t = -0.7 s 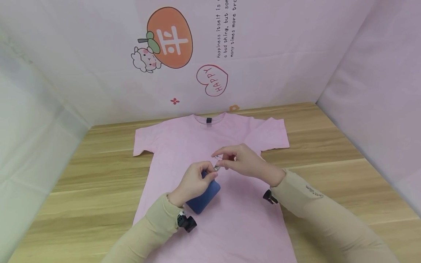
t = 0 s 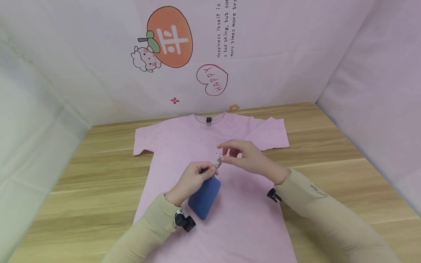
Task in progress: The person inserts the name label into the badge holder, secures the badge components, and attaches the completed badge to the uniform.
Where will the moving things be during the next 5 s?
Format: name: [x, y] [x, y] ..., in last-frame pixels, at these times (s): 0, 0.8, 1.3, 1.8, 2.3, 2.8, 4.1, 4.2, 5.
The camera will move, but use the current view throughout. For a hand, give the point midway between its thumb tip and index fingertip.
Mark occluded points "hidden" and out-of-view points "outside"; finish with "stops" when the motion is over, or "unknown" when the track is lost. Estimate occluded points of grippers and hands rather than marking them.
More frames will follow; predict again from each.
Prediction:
blue ID badge holder with metal clip: [205, 197] [209, 202] [208, 199] [210, 192] [208, 187] [213, 189] [226, 187] [224, 188] [226, 191]
left hand: [221, 172] [223, 176] [226, 173] [219, 164] [221, 164] [223, 162] [223, 155] [223, 155] [223, 160]
right hand: [224, 155] [228, 165] [229, 164] [231, 163] [231, 163] [229, 158] [232, 156] [231, 156] [229, 158]

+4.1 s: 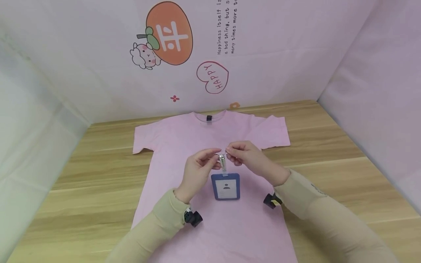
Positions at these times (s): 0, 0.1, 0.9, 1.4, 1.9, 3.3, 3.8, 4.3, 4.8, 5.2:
blue ID badge holder with metal clip: [226, 186] [225, 187] [226, 191] [228, 193] [228, 188] [229, 187] [230, 186] [235, 181] stops
left hand: [223, 154] [223, 154] [223, 159] [223, 157] [225, 153] [225, 152] [231, 149] [240, 145] [243, 142] [245, 147]
right hand: [233, 155] [231, 155] [230, 157] [232, 156] [235, 153] [251, 139] [250, 145] [252, 146] [254, 144] [254, 143]

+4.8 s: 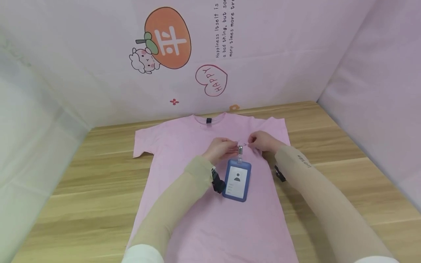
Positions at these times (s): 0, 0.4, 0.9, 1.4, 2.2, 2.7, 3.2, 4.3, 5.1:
blue ID badge holder with metal clip: [237, 180] [238, 182] [239, 182] [239, 182] [241, 180] [241, 180] [240, 180] [242, 178] [247, 179]
left hand: [242, 144] [245, 149] [247, 151] [248, 151] [248, 149] stops

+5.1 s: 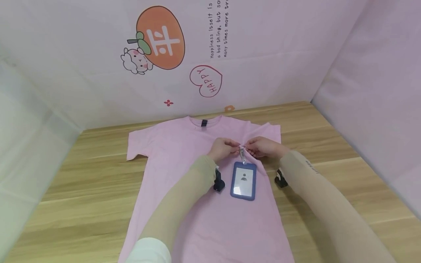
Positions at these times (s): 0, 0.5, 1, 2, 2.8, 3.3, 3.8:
blue ID badge holder with metal clip: [243, 180] [252, 181] [255, 181] [256, 181] [249, 183] [244, 181] [244, 181]
left hand: [243, 148] [243, 151] [242, 152] [242, 152] [242, 149] [239, 147] [226, 148]
right hand: [249, 150] [248, 150] [248, 151] [249, 151] [250, 152] [251, 148] [258, 144]

